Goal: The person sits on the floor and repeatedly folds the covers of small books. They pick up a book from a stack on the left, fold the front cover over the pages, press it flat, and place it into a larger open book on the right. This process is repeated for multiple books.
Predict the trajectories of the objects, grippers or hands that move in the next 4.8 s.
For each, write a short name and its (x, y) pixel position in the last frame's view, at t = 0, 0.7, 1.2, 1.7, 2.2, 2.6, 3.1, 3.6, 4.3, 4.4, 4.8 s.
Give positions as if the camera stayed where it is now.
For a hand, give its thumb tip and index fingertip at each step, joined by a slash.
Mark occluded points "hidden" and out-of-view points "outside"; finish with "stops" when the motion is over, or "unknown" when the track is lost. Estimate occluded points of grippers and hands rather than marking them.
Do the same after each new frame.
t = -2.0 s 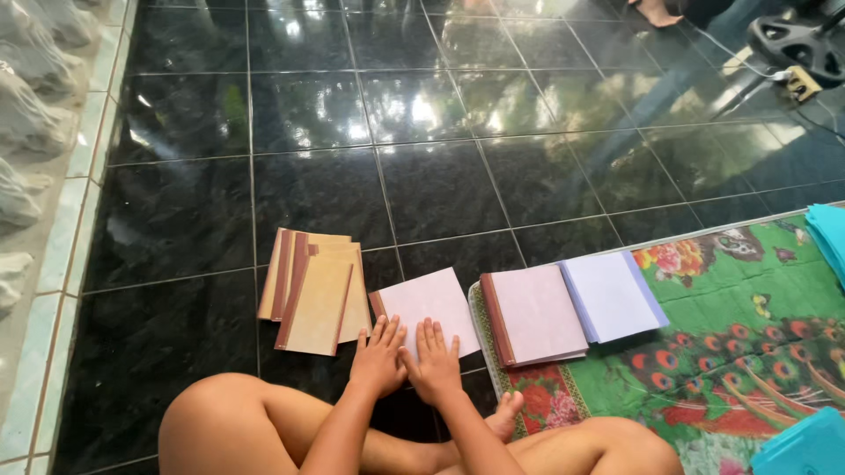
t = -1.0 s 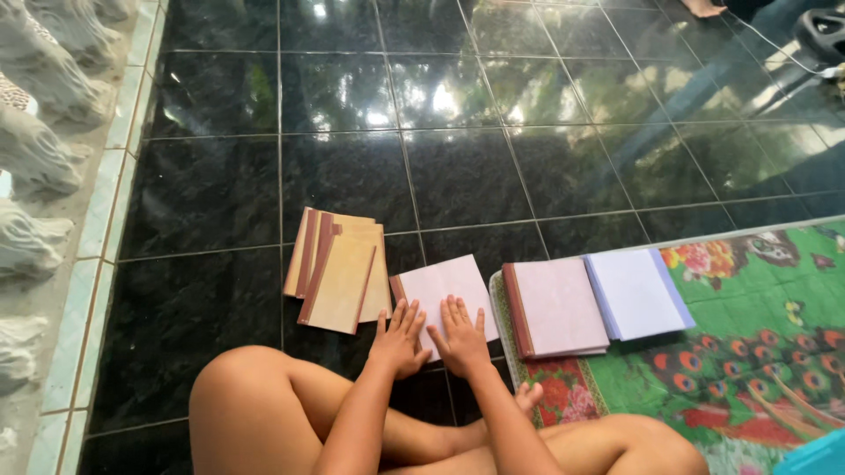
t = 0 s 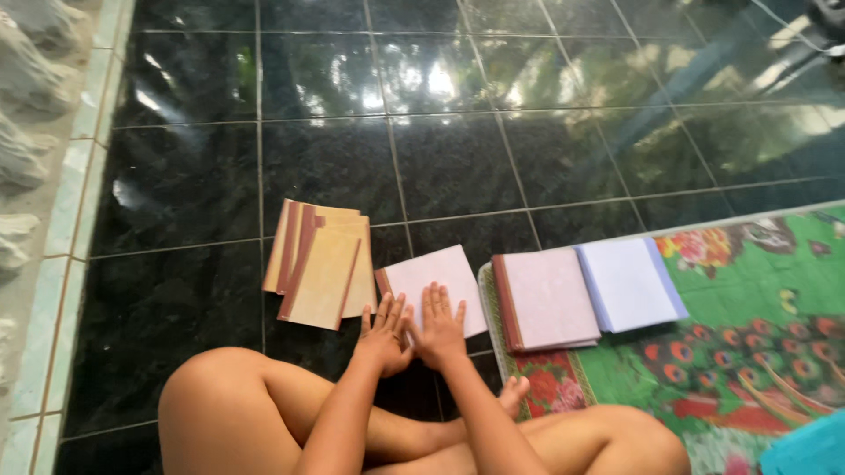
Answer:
tan folded card with maroon border and pink inside: (430, 294) (425, 322) (420, 328) (427, 320) (534, 295) (544, 297) stops
tan folded card with maroon border and pink inside: (321, 278) (321, 278) (321, 278) (321, 278) (321, 278) (321, 278) (321, 278) (415, 305) (432, 312) (430, 312) (413, 294)
tan folded card with maroon border and pink inside: hidden hidden hidden hidden hidden hidden (345, 293) (345, 293) (362, 299) (359, 297) (340, 264)
left hand: (417, 348)/(408, 309) (402, 378)/(398, 333) (407, 387)/(398, 338) (418, 389)/(402, 322) (428, 376)/(425, 320) (427, 368)/(422, 319) (396, 318)/(380, 284) (416, 325)/(409, 294) (408, 333)/(406, 308) (408, 334)/(404, 308) (395, 324)/(386, 298)
right hand: (405, 319)/(425, 288) (438, 334)/(471, 318) (436, 331)/(476, 319) (450, 321)/(469, 311) (538, 294)/(582, 286) (507, 310)/(564, 297) (508, 312)/(551, 281) (448, 317)/(459, 292) (406, 361)/(441, 301) (409, 360)/(443, 298) (427, 330)/(458, 285)

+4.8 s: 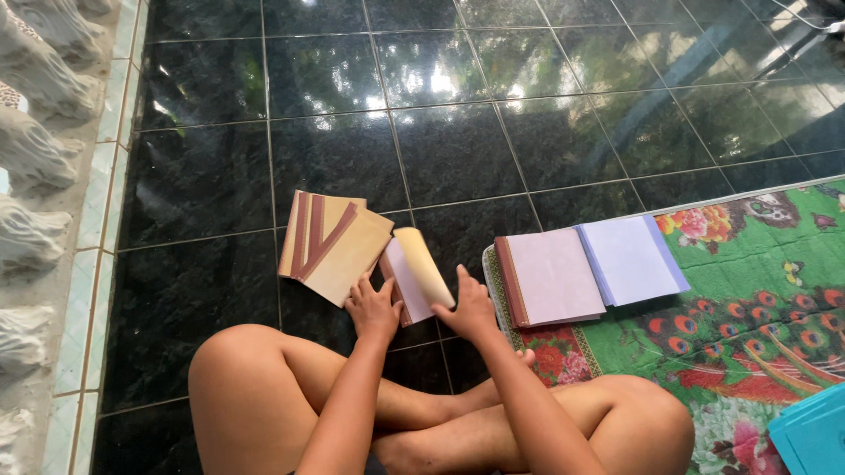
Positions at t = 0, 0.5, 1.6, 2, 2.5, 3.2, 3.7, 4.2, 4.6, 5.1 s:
tan folded card with maroon border and pink inside: (417, 274) (439, 283) stops
left hand: (401, 305)/(392, 282) (416, 328)/(441, 312) (424, 333)/(425, 306) (426, 334)/(422, 309) (423, 333)/(427, 303) (419, 332)/(426, 301) (428, 331)/(416, 290) (427, 330)/(416, 290) (426, 332)/(415, 291) (419, 325)/(416, 288)
right hand: (433, 310)/(461, 266) (458, 290)/(458, 279) (415, 275)/(425, 250) (416, 291)/(429, 264) (430, 319)/(470, 307) (413, 316)/(439, 293) (404, 295)/(421, 262) (410, 272)/(428, 242) (411, 293)/(431, 262) (415, 323)/(450, 303)

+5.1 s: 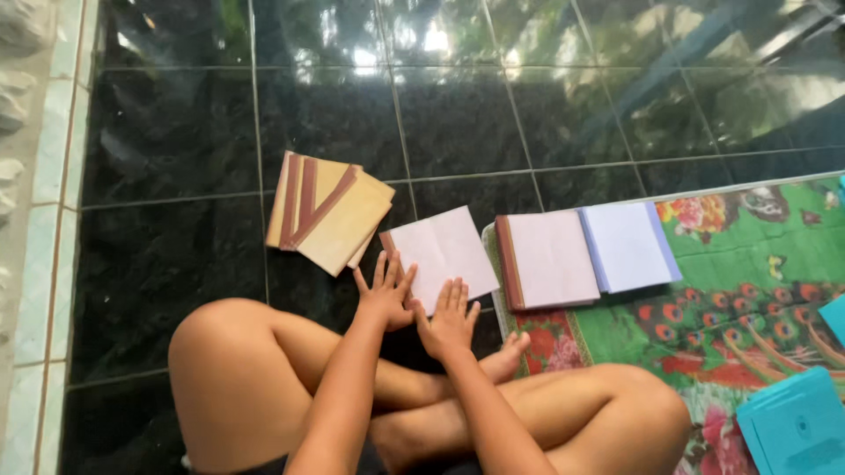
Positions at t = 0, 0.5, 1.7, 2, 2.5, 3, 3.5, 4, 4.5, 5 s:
tan folded card with maroon border and pink inside: (440, 261) (440, 261) (439, 257) (437, 261) (445, 264) (546, 259) stops
left hand: (417, 306)/(414, 267) (423, 309)/(413, 268) (425, 307)/(415, 262) (429, 310)/(416, 265) (436, 317)/(420, 269) (461, 333)/(459, 286) (459, 328)/(455, 286) (460, 325)/(454, 286) (461, 323)/(454, 286) (442, 295)/(436, 279)
right hand: (413, 303)/(448, 284) (411, 265)/(437, 238) (453, 267)/(474, 248) (460, 245)/(479, 225) (480, 255)/(486, 239) (567, 242)/(576, 245) (501, 256)/(563, 255) (498, 273)/(557, 249) (504, 276)/(555, 261) (509, 264)/(571, 272)

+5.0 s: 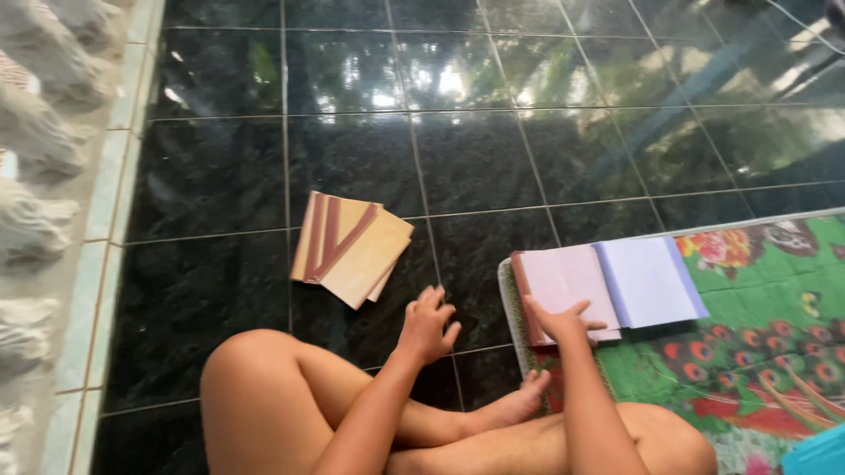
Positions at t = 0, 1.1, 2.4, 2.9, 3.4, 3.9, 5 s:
tan folded card with maroon border and pink inside: (363, 256) (451, 311) (457, 302) stops
left hand: (458, 327)/(452, 311) (447, 330)/(446, 318) (425, 327)/(428, 294) (425, 325)/(427, 292) (425, 325)/(425, 294) stops
right hand: (524, 297)/(588, 305) (443, 296)/(441, 303) (430, 294)/(443, 269) (433, 286)/(452, 260) (433, 320)/(457, 297) (429, 353)/(460, 333) (418, 286)/(439, 262)

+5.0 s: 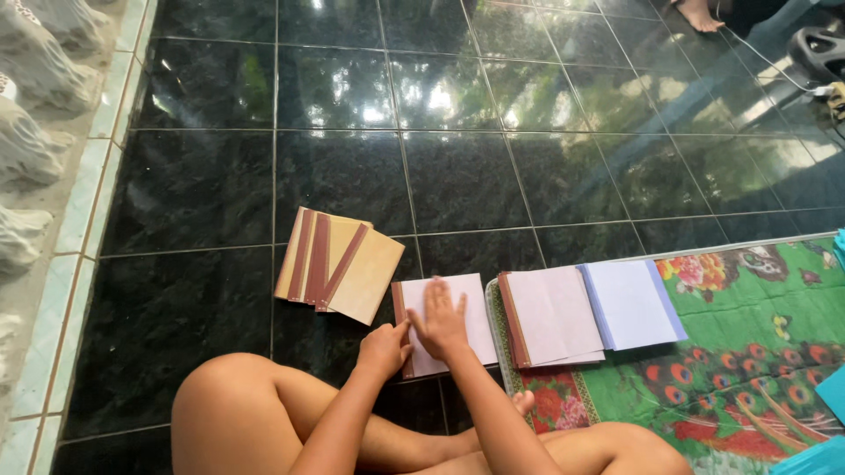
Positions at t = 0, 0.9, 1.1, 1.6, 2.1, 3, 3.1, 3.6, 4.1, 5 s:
tan folded card with maroon border and pink inside: (445, 325) (442, 328) (431, 334) (431, 338) (432, 332) (547, 305) (551, 312) stops
tan folded card with maroon border and pink inside: (362, 273) (362, 273) (362, 273) (362, 273) (362, 273) (362, 273) (362, 273) (362, 273) (362, 273) (434, 315)
left hand: (413, 348)/(410, 319) (420, 358)/(404, 321) (410, 370)/(395, 326) (408, 374)/(392, 326) (414, 366)/(396, 326) (423, 355)/(405, 323) (423, 358)/(406, 327) (421, 357)/(405, 326) (392, 319)/(365, 287) (421, 354)/(417, 322)
right hand: (407, 309)/(428, 284) (419, 367)/(453, 354) (448, 354)/(477, 342) (443, 349)/(482, 331) (453, 335)/(471, 328) (511, 323)/(559, 323) (507, 317)/(559, 326) (504, 329)/(563, 324) (471, 331)/(505, 296) (429, 363)/(444, 316)

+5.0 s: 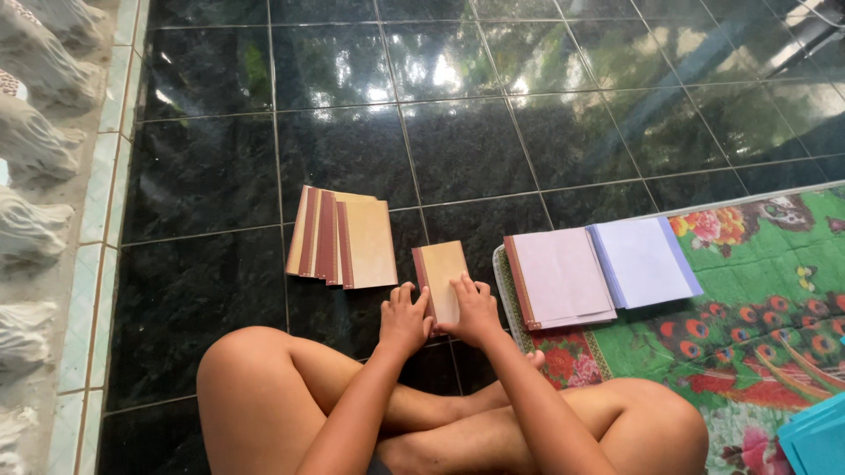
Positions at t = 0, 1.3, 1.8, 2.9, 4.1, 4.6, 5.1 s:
tan folded card with maroon border and pink inside: (442, 282) (455, 291) (455, 297) stops
left hand: (432, 321)/(426, 290) (431, 321)/(424, 291) (431, 326)/(427, 293) (434, 340)/(419, 293) (419, 333)/(421, 298) (435, 339)/(420, 295) (428, 336)/(421, 294)
right hand: (439, 329)/(452, 283) (468, 293)/(458, 271) (425, 289)/(434, 263) (452, 355)/(465, 330) (417, 328)/(441, 312) (437, 338)/(468, 333) (423, 302)/(442, 289)

